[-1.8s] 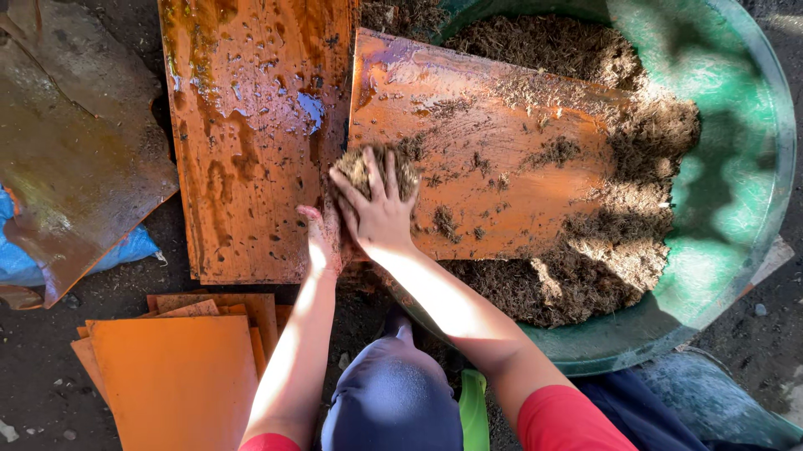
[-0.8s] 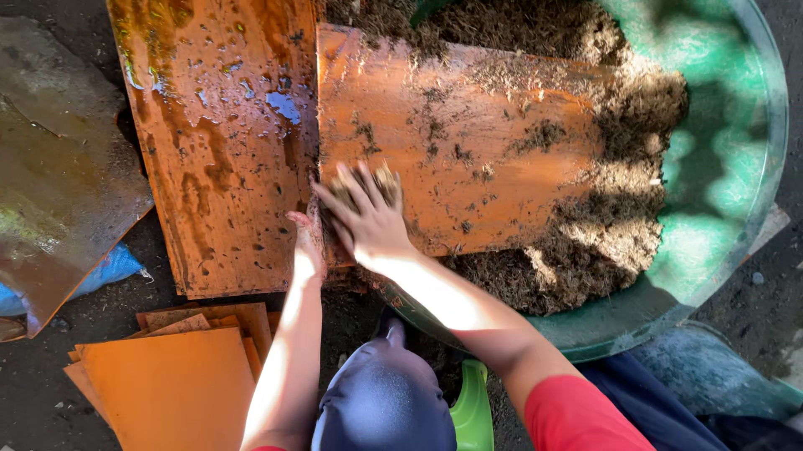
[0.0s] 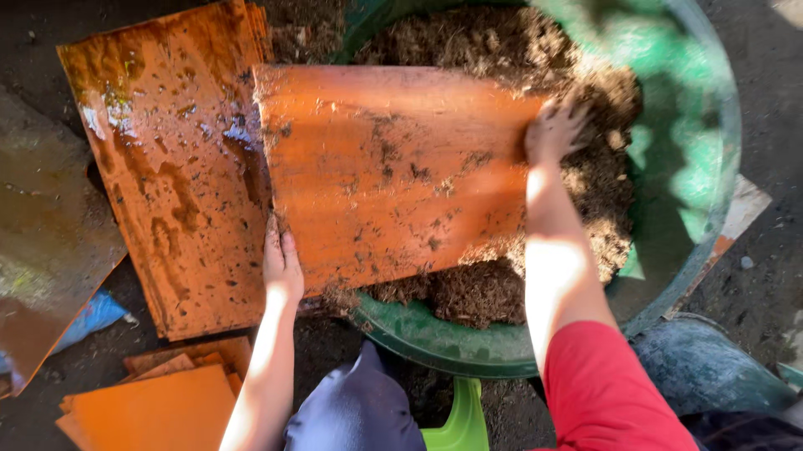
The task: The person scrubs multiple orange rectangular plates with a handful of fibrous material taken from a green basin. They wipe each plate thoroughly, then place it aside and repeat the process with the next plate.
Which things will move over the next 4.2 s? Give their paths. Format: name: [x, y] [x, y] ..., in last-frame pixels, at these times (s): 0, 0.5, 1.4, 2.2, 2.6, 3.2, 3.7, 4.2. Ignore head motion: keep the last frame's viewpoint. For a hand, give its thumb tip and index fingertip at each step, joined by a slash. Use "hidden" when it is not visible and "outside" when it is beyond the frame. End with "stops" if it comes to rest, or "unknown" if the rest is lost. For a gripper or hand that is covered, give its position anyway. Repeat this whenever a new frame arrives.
orange rectangular plate: [401, 173] [406, 174] [386, 184] [389, 174] [394, 171] [373, 179] [369, 170] [394, 165]
handful of brown fibrous material: [565, 119] [346, 138] [458, 70] [599, 223] [484, 171] [482, 87] [526, 128] [417, 218]
left hand: [286, 233]/[272, 222] [279, 236]/[273, 221] [268, 245]/[254, 228] [278, 233]/[273, 217] [280, 229]/[271, 217] [275, 239]/[264, 223] [269, 235]/[258, 222] [279, 221]/[266, 201]
right hand: [548, 95]/[579, 83] [317, 160]/[300, 124] [431, 76]/[434, 35] [559, 242]/[578, 214] [454, 198]/[499, 142] [454, 83]/[475, 74] [490, 130]/[493, 131] [396, 228]/[412, 184]

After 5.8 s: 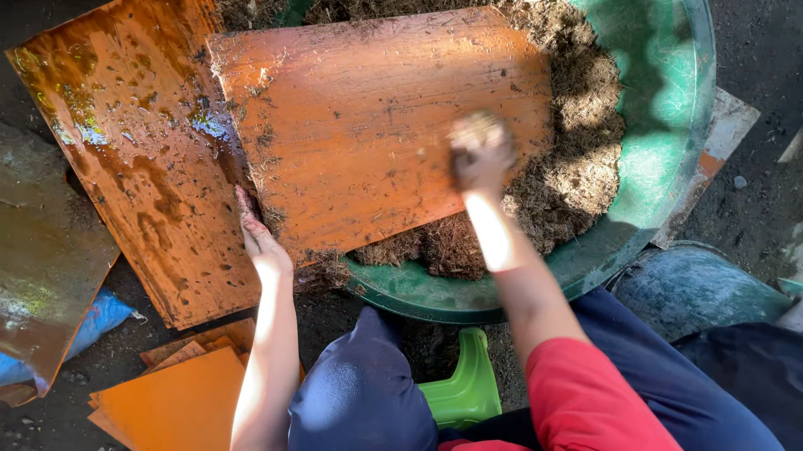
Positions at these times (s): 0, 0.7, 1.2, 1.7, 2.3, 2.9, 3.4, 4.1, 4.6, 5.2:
orange rectangular plate: [389, 128] [373, 148] [385, 132] [368, 133] [305, 147] [317, 137] [334, 128] [362, 119] [373, 105] outside
handful of brown fibrous material: [479, 140] [452, 23] [258, 90] [508, 131] [447, 66] [385, 167] [447, 179] [513, 169] [491, 192] [485, 190]
left hand: [244, 220]/[240, 201] [263, 226]/[247, 212] [261, 219]/[248, 207] [253, 216]/[246, 208] [172, 222]/[168, 223] [192, 210]/[179, 214] [210, 198]/[202, 200] [266, 257]/[261, 206] [254, 227]/[283, 194] outside
right hand: [463, 147]/[478, 125] [434, 41]/[447, 13] [247, 132]/[222, 101] [484, 133]/[479, 113] [415, 89]/[419, 45] [369, 174]/[360, 155] [421, 187]/[436, 153] [495, 171]/[503, 152] [473, 206]/[482, 182] [458, 203]/[470, 181]

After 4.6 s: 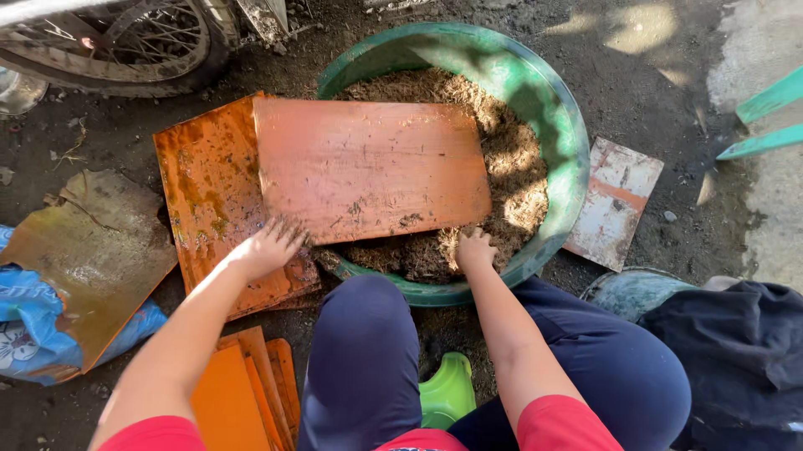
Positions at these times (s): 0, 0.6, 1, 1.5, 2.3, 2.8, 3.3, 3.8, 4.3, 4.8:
orange rectangular plate: [373, 169] [449, 71] [353, 97] [316, 183] [350, 181] [376, 182] [386, 187] [382, 181] stops
handful of brown fibrous material: [469, 241] [463, 237] [455, 240] [462, 254] [473, 251] [334, 222] [485, 196] [329, 226] [379, 245] [359, 246]
left hand: [280, 252]/[304, 229] [339, 4]/outside outside [210, 86]/[195, 77] [242, 198]/[248, 206] [273, 216]/[282, 216] [279, 232]/[279, 235] [284, 222]/[286, 224] [284, 224]/[284, 227] [288, 221]/[290, 222]
right hand: [455, 251]/[462, 234] [441, 247]/[451, 231] [423, 271]/[441, 231] [439, 284]/[445, 253] [460, 254]/[467, 235] [320, 238]/[320, 223] [469, 192]/[484, 177] [318, 246]/[318, 208] [366, 246]/[372, 235] [350, 255]/[351, 240]

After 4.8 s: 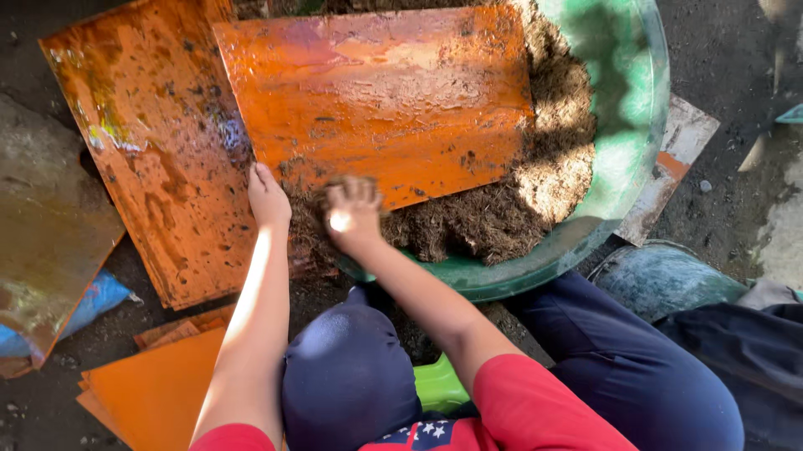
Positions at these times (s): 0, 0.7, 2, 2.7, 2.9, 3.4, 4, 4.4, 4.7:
orange rectangular plate: [376, 113] [373, 121] [391, 107] [405, 108] [407, 108] [402, 113] stops
handful of brown fibrous material: [351, 198] [419, 110] [418, 170] [332, 202] [308, 184] [344, 33] [377, 188] [424, 61] [425, 69]
left hand: [259, 165]/[261, 162] [256, 179]/[247, 173] [240, 167]/[252, 159] [261, 191]/[281, 179] [257, 195]/[278, 185] [264, 195]/[267, 174] [276, 196]/[285, 187] [279, 200]/[277, 189] [259, 199]/[260, 176]
right hand: [341, 209]/[341, 190] [396, 110]/[419, 82] [399, 175]/[410, 136] [338, 241]/[305, 226] [292, 205]/[262, 182] [326, 37]/[323, 25] [356, 181]/[368, 160] [398, 74]/[407, 40] [406, 72]/[419, 44]

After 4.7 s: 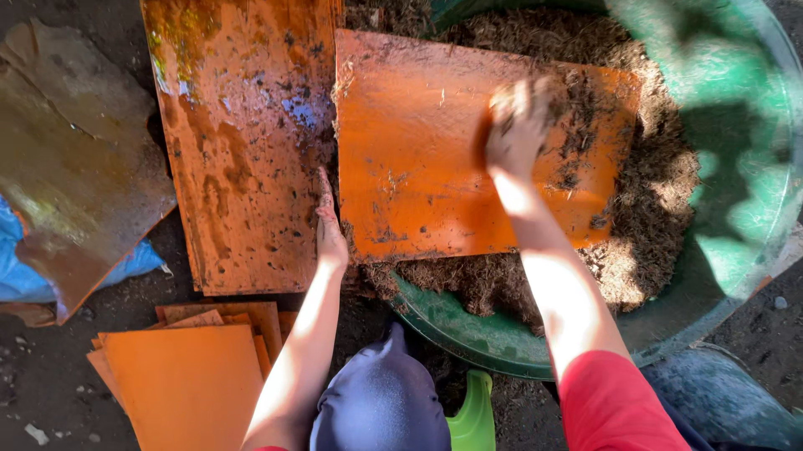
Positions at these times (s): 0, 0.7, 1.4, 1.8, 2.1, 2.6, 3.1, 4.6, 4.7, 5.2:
orange rectangular plate: [479, 148] [489, 146] [458, 162] [454, 158] [443, 150] [438, 138] [392, 154] [397, 170] [405, 172] [413, 161]
handful of brown fibrous material: [521, 110] [364, 103] [550, 68] [593, 145] [376, 148] [611, 198] [616, 200] [585, 109] [591, 164] [451, 205]
left hand: [318, 205]/[321, 177] [323, 200]/[332, 189] [323, 218]/[315, 208] [321, 208]/[324, 199] [302, 197]/[305, 188] [317, 189]/[300, 181] [246, 194]/[237, 187] [264, 189]/[262, 190] [267, 188]/[267, 188] [282, 175]/[280, 177]
right hand: [500, 108]/[522, 82] [340, 124]/[329, 88] [535, 52]/[541, 40] [565, 128]/[598, 118] [360, 164]/[359, 134] [581, 198]/[596, 174] [605, 210]/[615, 188] [572, 121]/[582, 100] [579, 157]/[592, 143] [425, 212]/[438, 181]

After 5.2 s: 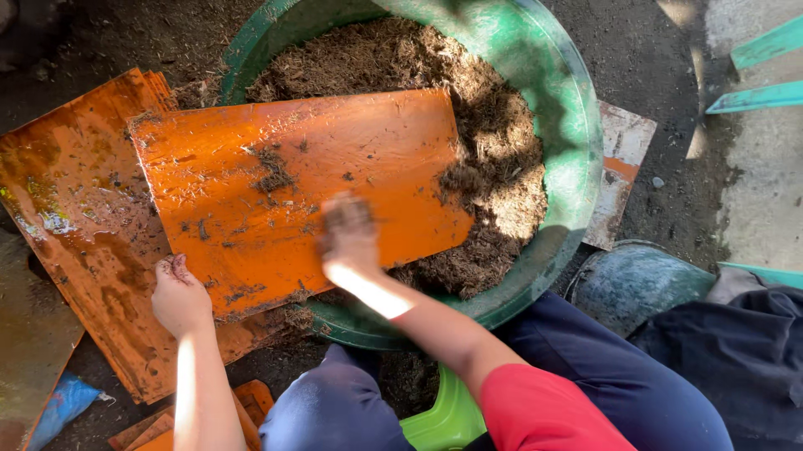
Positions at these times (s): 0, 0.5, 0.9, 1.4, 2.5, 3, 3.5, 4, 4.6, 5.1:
orange rectangular plate: [304, 197] [309, 200] [327, 187] [343, 165] [342, 169] [346, 170] [324, 168] [316, 175] [311, 183] [312, 186]
handful of brown fibrous material: [348, 220] [465, 166] [516, 169] hidden [336, 124] [253, 156] [391, 199] [259, 219] [337, 174] [378, 77]
left hand: [178, 258]/[180, 261] [181, 265]/[184, 267] [191, 258]/[192, 260] [206, 253]/[202, 251] [232, 263]/[227, 263] [236, 263]/[228, 263] [216, 267]/[218, 269] [214, 274]/[205, 271] [213, 285]/[201, 287] [202, 294]/[211, 290]
right hand: [327, 236]/[327, 205] [431, 169]/[440, 144] [501, 180]/[489, 156] [501, 209]/[506, 184] [319, 133]/[333, 93] [240, 168]/[234, 158] [380, 211]/[375, 200] [246, 244]/[236, 214] [314, 205]/[315, 175] [339, 83]/[342, 53]

